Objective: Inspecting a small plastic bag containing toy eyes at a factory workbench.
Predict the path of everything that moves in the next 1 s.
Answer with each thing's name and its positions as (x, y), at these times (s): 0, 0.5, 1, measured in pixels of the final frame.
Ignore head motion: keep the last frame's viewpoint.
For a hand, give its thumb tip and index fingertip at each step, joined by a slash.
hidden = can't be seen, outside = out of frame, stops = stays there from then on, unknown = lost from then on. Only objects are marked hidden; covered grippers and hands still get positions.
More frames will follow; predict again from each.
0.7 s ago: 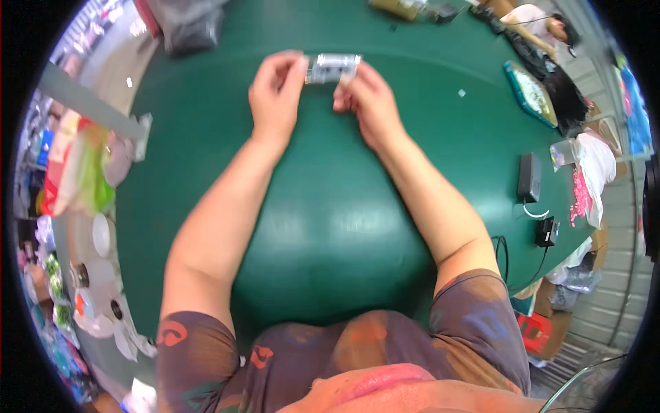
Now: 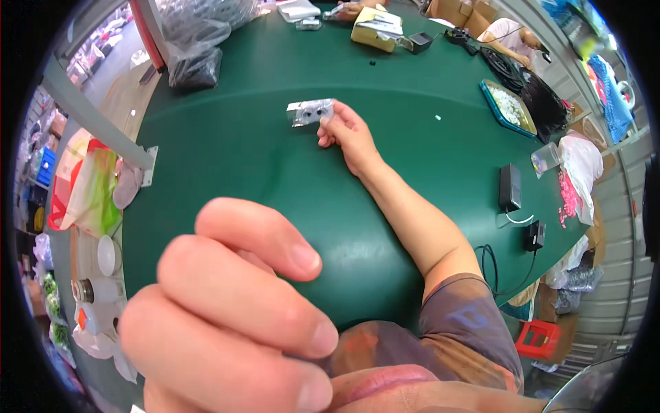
left hand: outside (396, 368)/(391, 354) (390, 361)/(389, 344)

